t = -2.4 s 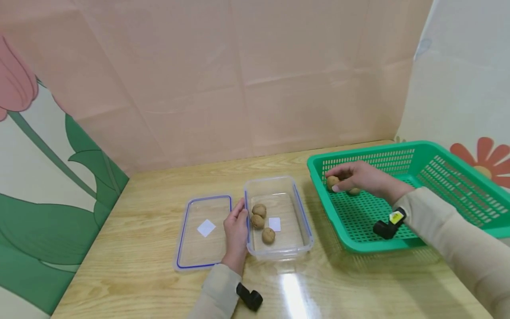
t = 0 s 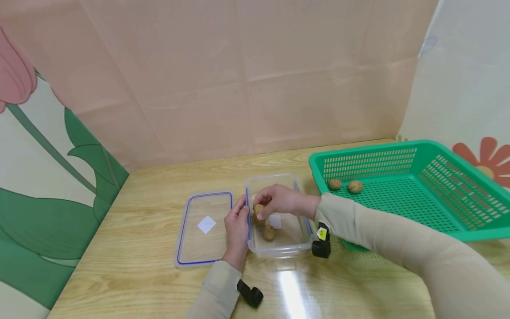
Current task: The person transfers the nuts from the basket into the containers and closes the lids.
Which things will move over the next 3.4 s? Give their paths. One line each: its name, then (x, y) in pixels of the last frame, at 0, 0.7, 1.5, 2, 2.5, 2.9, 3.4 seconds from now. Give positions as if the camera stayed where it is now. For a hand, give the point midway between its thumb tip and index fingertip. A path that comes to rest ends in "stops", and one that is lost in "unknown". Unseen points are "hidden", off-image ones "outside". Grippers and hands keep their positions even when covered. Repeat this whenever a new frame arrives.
right hand: (266, 213) (263, 217) (263, 204) (288, 182) (318, 169) (338, 167) (355, 167)

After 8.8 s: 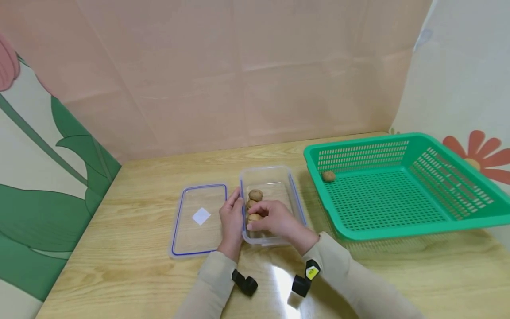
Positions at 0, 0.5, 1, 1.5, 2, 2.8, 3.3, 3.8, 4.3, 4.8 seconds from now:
brown walnut: (254, 219) (262, 235) stops
right hand: (257, 221) (259, 218) (271, 208) (315, 181) (334, 170) (340, 168) (338, 175) (336, 180) (333, 182) (335, 174)

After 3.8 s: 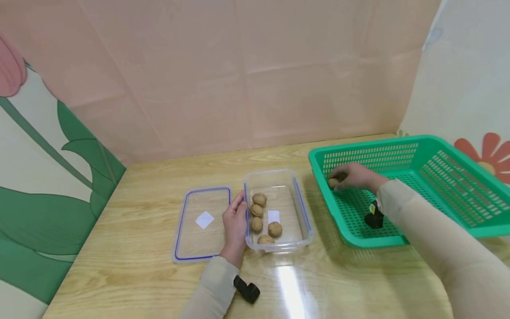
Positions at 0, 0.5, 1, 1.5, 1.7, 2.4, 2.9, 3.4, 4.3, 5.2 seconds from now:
brown walnut: (334, 183) (333, 184) (336, 176) (342, 162) (340, 161) (325, 156) (304, 166) (288, 182) (266, 213) (264, 223)
right hand: (341, 184) (338, 186) (341, 177) (347, 164) (346, 160) (332, 157) (311, 166) (295, 184) (270, 215) (271, 218)

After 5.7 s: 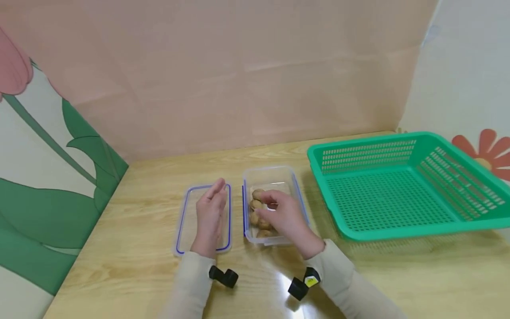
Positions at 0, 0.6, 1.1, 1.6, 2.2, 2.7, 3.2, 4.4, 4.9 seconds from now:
clear plastic lid with blue seal: (204, 219) (204, 219) (204, 219) (203, 218) (197, 220) (193, 210) (232, 197) (276, 178) (275, 173)
left hand: (232, 186) (184, 196) (180, 213) (183, 216) (176, 220) (172, 210) (208, 198) (249, 186) (246, 180)
right hand: (266, 204) (225, 202) (233, 211) (236, 211) (237, 214) (237, 205) (273, 196) (322, 184) (319, 184)

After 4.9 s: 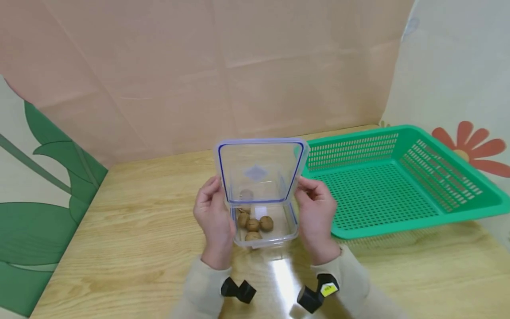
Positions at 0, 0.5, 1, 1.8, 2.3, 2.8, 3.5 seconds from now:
clear plastic lid with blue seal: (261, 173) (260, 188) (259, 188) (260, 201) stops
left hand: (231, 182) (224, 189) (226, 195) (239, 211) (242, 213) (241, 215) (237, 210)
right hand: (306, 182) (317, 184) (305, 182) (302, 200) stops

